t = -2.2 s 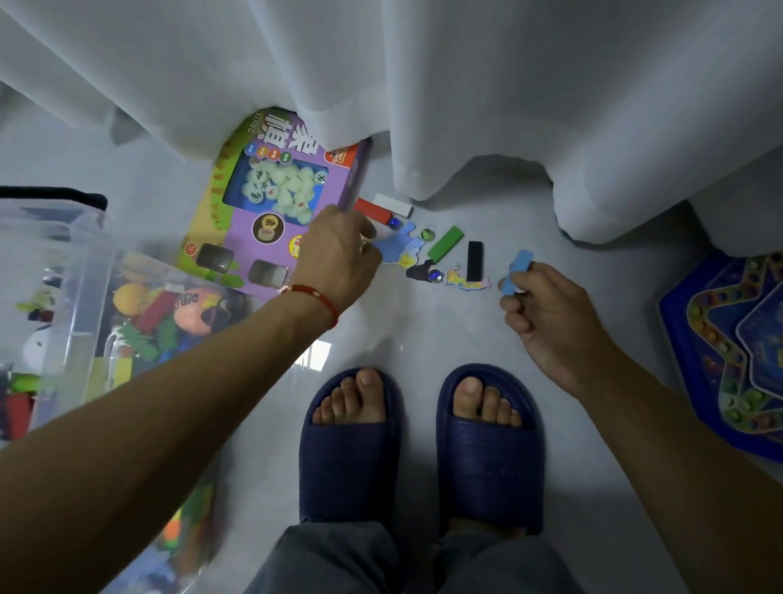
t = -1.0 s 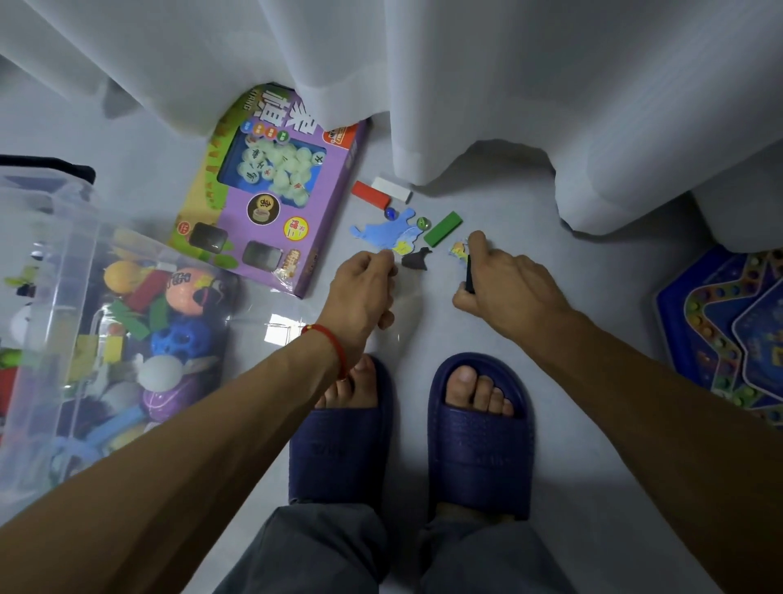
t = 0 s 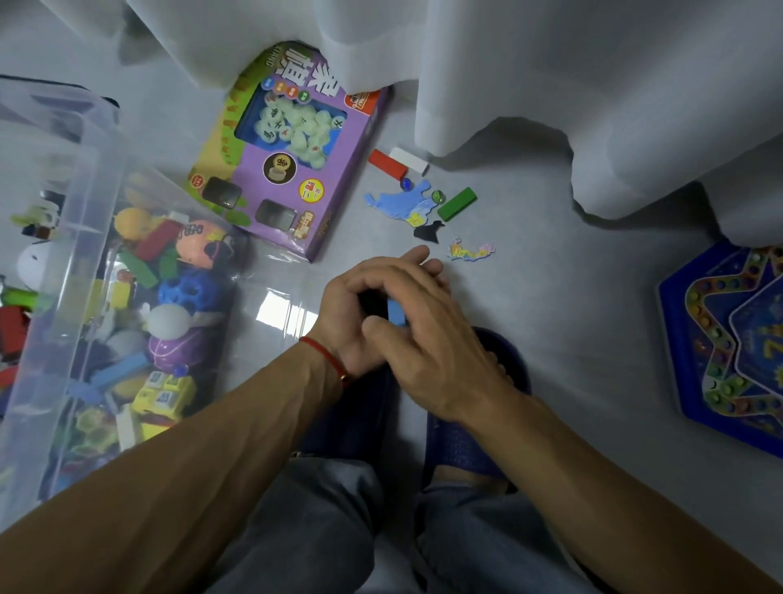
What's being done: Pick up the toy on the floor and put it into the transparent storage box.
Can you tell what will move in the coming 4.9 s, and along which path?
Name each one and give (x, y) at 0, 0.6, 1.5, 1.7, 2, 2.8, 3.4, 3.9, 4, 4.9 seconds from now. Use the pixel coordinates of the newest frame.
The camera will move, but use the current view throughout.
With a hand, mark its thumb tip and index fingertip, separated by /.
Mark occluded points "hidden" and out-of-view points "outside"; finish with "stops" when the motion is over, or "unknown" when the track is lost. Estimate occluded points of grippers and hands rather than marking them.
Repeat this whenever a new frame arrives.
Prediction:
light blue block: (396, 311) (379, 282) outside hidden hidden hidden hidden hidden hidden hidden
black block: (373, 304) (354, 278) outside hidden hidden hidden hidden hidden hidden hidden
green block: (456, 203) (456, 203) outside hidden hidden hidden hidden hidden hidden hidden
red block: (388, 164) (388, 164) (388, 164) (388, 164) (388, 164) (392, 177) (396, 189) (400, 199) (400, 201) hidden
white block: (409, 160) (409, 160) (409, 160) (409, 160) (409, 160) (409, 160) (409, 160) (421, 178) (420, 181) hidden
blue and yellow puzzle piece: (404, 203) (404, 203) (404, 203) (404, 203) (404, 203) (404, 203) (425, 213) (428, 206) (427, 208) (475, 239)
small black puzzle piece: (428, 231) (428, 231) (428, 231) (428, 231) (428, 231) (427, 233) (438, 236) (444, 223) (444, 225) hidden
small yellow and pink puzzle piece: (471, 252) (397, 252) (140, 253) hidden hidden hidden hidden hidden hidden hidden
blue marble: (406, 185) (406, 185) (406, 185) (406, 185) (406, 185) (406, 185) (447, 184) hidden hidden hidden
left hand: (395, 273)/(408, 263) (371, 246)/(410, 233) outside outside (39, 290)/(49, 205) (398, 231)/(395, 180) (402, 221)/(399, 165) (410, 211)/(419, 162) (409, 215)/(420, 170) (414, 238)/(435, 215)
right hand: (377, 317)/(357, 286) (471, 243)/(462, 221) outside unknown

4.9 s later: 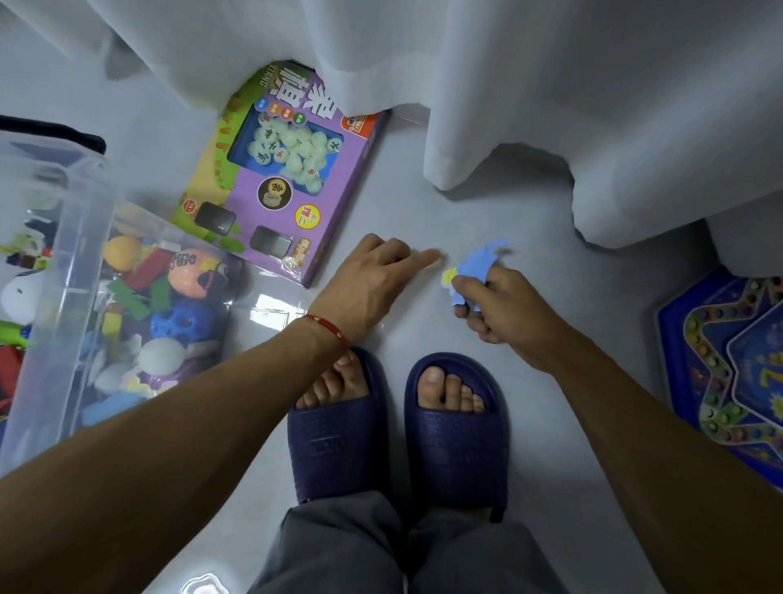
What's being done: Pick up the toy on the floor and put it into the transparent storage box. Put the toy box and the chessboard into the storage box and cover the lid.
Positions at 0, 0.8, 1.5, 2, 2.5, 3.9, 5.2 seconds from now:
blue and yellow puzzle piece: (475, 268) outside hidden hidden hidden hidden hidden
purple toy box: (279, 174) (279, 174) (285, 169) (276, 148) hidden outside outside
blue hexagonal chessboard: (736, 367) (736, 367) (736, 367) (736, 367) (736, 367) outside outside
left hand: (412, 265)/(433, 242) outside (122, 281)/(46, 149) (144, 273)/(44, 145) unknown
right hand: (455, 278)/(458, 296) outside (276, 291)/(280, 251) (303, 235)/(300, 204) unknown

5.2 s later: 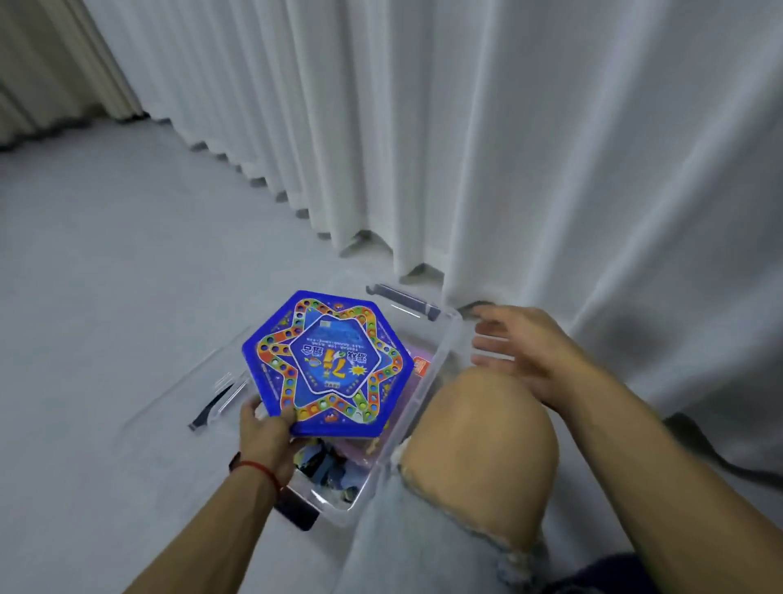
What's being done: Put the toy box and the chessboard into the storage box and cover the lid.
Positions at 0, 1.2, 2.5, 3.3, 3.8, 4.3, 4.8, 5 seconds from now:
blue hexagonal chessboard: (328, 363) (325, 366) (335, 376) (340, 368) (359, 347) (379, 335) stops
clear lid with black handle: (210, 405) (227, 402) (243, 350) (349, 379) (364, 351) (381, 342) stops
transparent storage box: (355, 410) (355, 410) (355, 410) (355, 410) (368, 366) (385, 355) (383, 348) (383, 348)
left hand: (295, 410)/(277, 397) (226, 411)/(220, 397) (235, 354)/(239, 328) (359, 362)/(356, 337) (364, 349)/(379, 321) (378, 336)/(393, 315) (378, 329)/(390, 309) (380, 331)/(390, 309)
right hand: (475, 314)/(471, 317) (257, 469)/(233, 417) (381, 346)/(385, 338) (417, 308)/(426, 286) (449, 318)/(457, 322) (462, 305)/(481, 323) (463, 301)/(492, 316) (466, 304)/(491, 314)

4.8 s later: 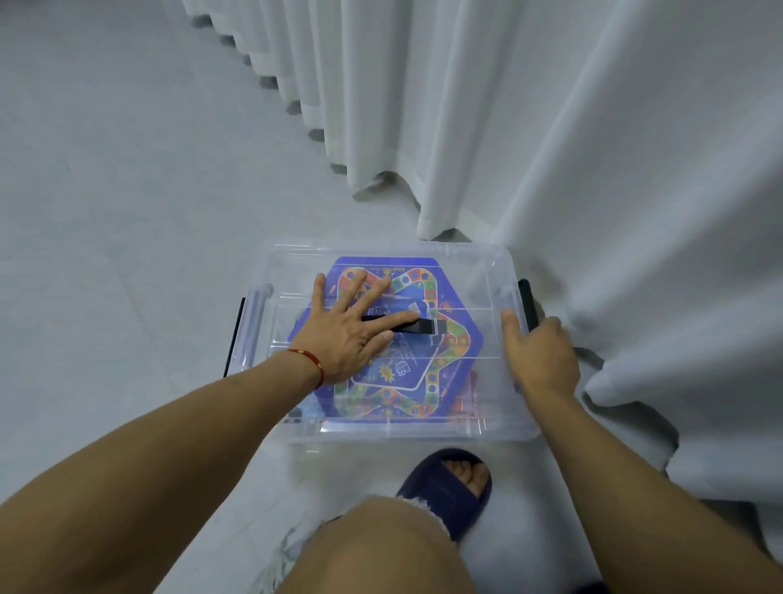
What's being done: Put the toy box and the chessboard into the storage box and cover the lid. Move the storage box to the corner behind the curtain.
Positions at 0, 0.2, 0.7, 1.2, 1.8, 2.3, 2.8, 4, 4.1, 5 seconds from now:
blue hexagonal chessboard: (389, 337) (389, 337) (386, 339) (396, 325) (406, 290) outside hidden outside outside outside
clear lid with black handle: (391, 327) (391, 328) (386, 325) (394, 313) (405, 302) (344, 5) hidden outside outside outside
transparent storage box: (391, 352) (391, 352) (386, 353) (399, 337) (413, 304) (370, 0) hidden outside outside outside
left hand: (389, 326)/(410, 301) (391, 328)/(409, 301) (268, 305)/(237, 338) (272, 289)/(244, 309) (278, 290)/(261, 309) outside/(22, 32) unknown
right hand: (507, 306)/(537, 327) (510, 310)/(538, 326) (512, 310)/(532, 320) (513, 298)/(531, 304) (514, 286)/(529, 269) outside unknown

